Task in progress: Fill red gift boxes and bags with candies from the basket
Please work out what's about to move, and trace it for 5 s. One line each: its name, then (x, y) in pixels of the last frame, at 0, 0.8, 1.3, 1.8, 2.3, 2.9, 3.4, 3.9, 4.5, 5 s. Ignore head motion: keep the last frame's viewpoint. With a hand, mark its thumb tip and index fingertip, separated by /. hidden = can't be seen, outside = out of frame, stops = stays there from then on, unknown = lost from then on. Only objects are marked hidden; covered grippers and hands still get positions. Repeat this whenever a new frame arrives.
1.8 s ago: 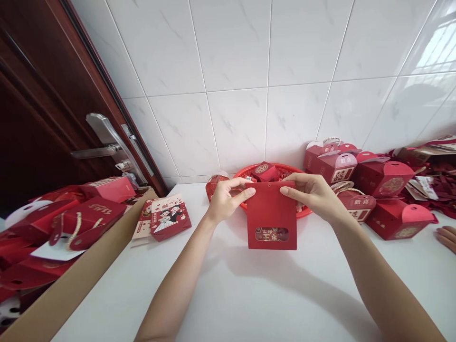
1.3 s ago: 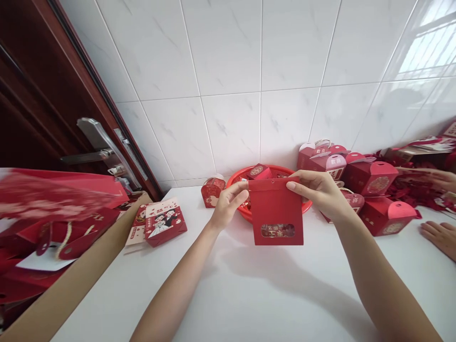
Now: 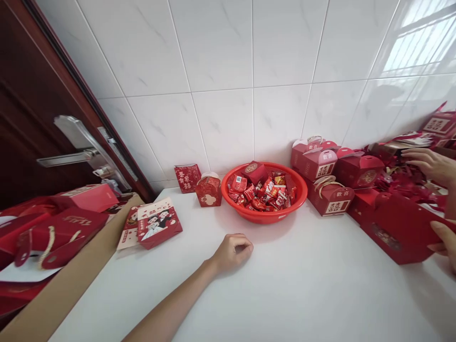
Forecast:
gift bag with cartoon bride and groom: (158, 224) (162, 226) (201, 236) (259, 252) (258, 249) (258, 254) stops
left hand: (253, 247)/(253, 256) (170, 197)/(151, 193) unknown

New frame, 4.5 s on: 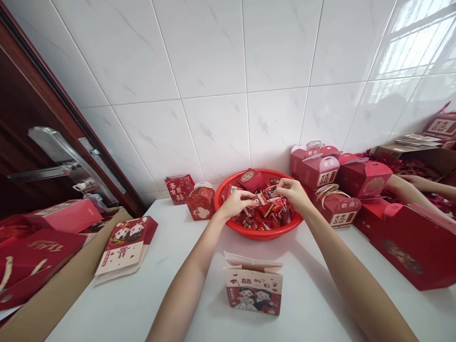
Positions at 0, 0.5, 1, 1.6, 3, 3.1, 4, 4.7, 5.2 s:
bunch of red and orange wrapped candies: hidden hidden hidden hidden (260, 191) (266, 187) (288, 180) (285, 182) (281, 183)
left hand: (259, 204)/(260, 202) (257, 197)/(256, 196) (242, 194)/(241, 203) (253, 195)/(248, 206) (262, 196)/(262, 201) (259, 192)/(258, 202) (239, 192)/(248, 190) (231, 208)/(236, 208) (234, 223)/(242, 206)
right hand: (275, 191)/(281, 192) (267, 200)/(267, 202) (263, 224)/(249, 216) (260, 222)/(259, 225) (260, 193)/(265, 198) (263, 187)/(271, 193) (283, 173)/(285, 177) (280, 175)/(280, 177) (276, 177)/(276, 179)

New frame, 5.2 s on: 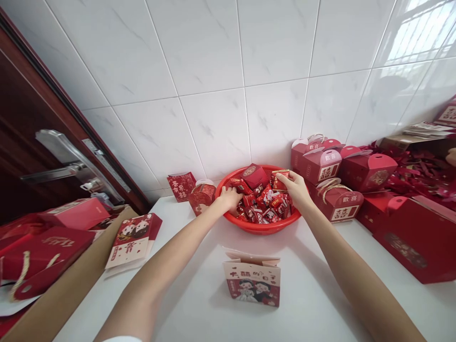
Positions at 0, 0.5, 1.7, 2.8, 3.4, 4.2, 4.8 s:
bunch of red and orange wrapped candies: (281, 179) (278, 180) (277, 179) (274, 182) (274, 182) (272, 183) (270, 184)
left hand: (235, 219)/(243, 202) (237, 218)/(243, 212) (258, 190)/(253, 190) (253, 181)/(254, 191) (246, 215)/(244, 210) (253, 188)/(250, 182) (233, 215)/(236, 213)
right hand: (275, 173)/(276, 175) (272, 175)/(273, 177) (271, 175)/(272, 178) (268, 178)/(269, 181) (268, 178)/(267, 180) (268, 181)/(265, 180) (266, 182)/(264, 181)

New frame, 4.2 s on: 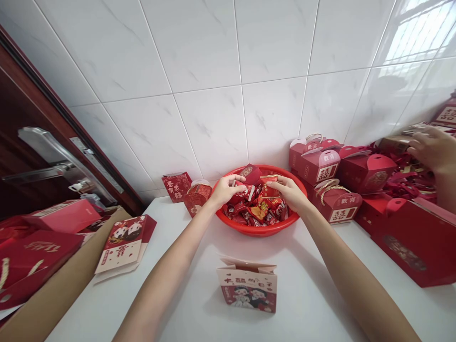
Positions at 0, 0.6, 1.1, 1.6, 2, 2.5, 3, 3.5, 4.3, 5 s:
bunch of red and orange wrapped candies: (269, 184) (268, 185) (271, 183) (271, 183) (273, 181) (272, 183) (271, 183) (294, 176) (295, 175) (279, 178)
left hand: (250, 189)/(247, 183) (230, 217)/(233, 215) (239, 213)/(240, 209) (236, 204)/(241, 201) (236, 186)/(240, 177) (243, 208)/(249, 205) (248, 194)/(253, 184) (280, 208)/(284, 202) (277, 201)/(279, 198) (274, 175)/(271, 175)
right hand: (265, 182)/(263, 181) (264, 184)/(261, 182) (266, 180)/(264, 180) (266, 180)/(263, 179) (267, 177)/(266, 178) (267, 179)/(265, 180) (266, 179)/(264, 179) (293, 167)/(295, 170) (295, 168)/(299, 174) (275, 173)/(274, 172)

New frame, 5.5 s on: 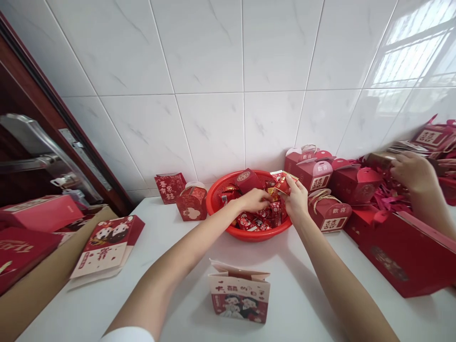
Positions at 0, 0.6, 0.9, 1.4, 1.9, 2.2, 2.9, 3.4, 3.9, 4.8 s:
bunch of red and orange wrapped candies: (284, 186) (283, 186) (283, 186) (284, 186) (284, 186) (285, 186) (285, 186) (285, 185) (285, 186) (268, 190)
red and white candy packet: (278, 177) (277, 177) (275, 177) (277, 177) (277, 178) (278, 177) (279, 177) (278, 176) (278, 177) (249, 199)
left hand: (268, 204)/(275, 205) (262, 212)/(267, 212) (266, 215)/(270, 213) (262, 208)/(264, 207) (265, 214)/(266, 215) (274, 211)/(278, 214) (268, 209)/(277, 208) (259, 196)/(268, 199) (267, 221)/(274, 217) (261, 208)/(257, 199)
right hand: (285, 174)/(285, 177) (284, 174)/(283, 177) (283, 175)/(283, 176) (285, 174)/(284, 176) (285, 175)/(284, 175) (287, 175)/(286, 175) (289, 176)/(288, 176) (288, 176)/(288, 176) (287, 176)/(286, 176) (264, 182)/(262, 184)

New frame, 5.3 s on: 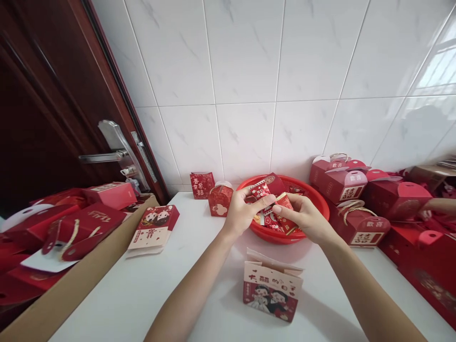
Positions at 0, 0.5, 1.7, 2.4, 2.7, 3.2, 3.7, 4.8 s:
gift bag with cartoon bride and groom: (271, 288) (271, 288) (270, 254) (271, 255) (272, 255) (272, 257) (271, 259) (269, 261)
bunch of red and orange wrapped candies: (284, 206) (295, 205) (315, 216) (296, 225) (304, 216) (287, 221) (272, 222) (278, 215)
red and white candy packet: (261, 192) (272, 194) hidden hidden (280, 213) (266, 227) hidden hidden
left hand: (277, 197)/(269, 194) (256, 182)/(256, 199) (263, 246)/(269, 230) (263, 250)/(269, 227) (264, 251)/(266, 229) (265, 252)/(259, 235) (265, 251)/(263, 231) (279, 206)/(275, 188)
right hand: (273, 208)/(276, 211) (283, 209)/(283, 210) (300, 223)/(307, 226) (287, 224)/(300, 235) (288, 219)/(292, 222) (275, 227)/(271, 229) (262, 225)/(264, 229) (268, 222)/(270, 219)

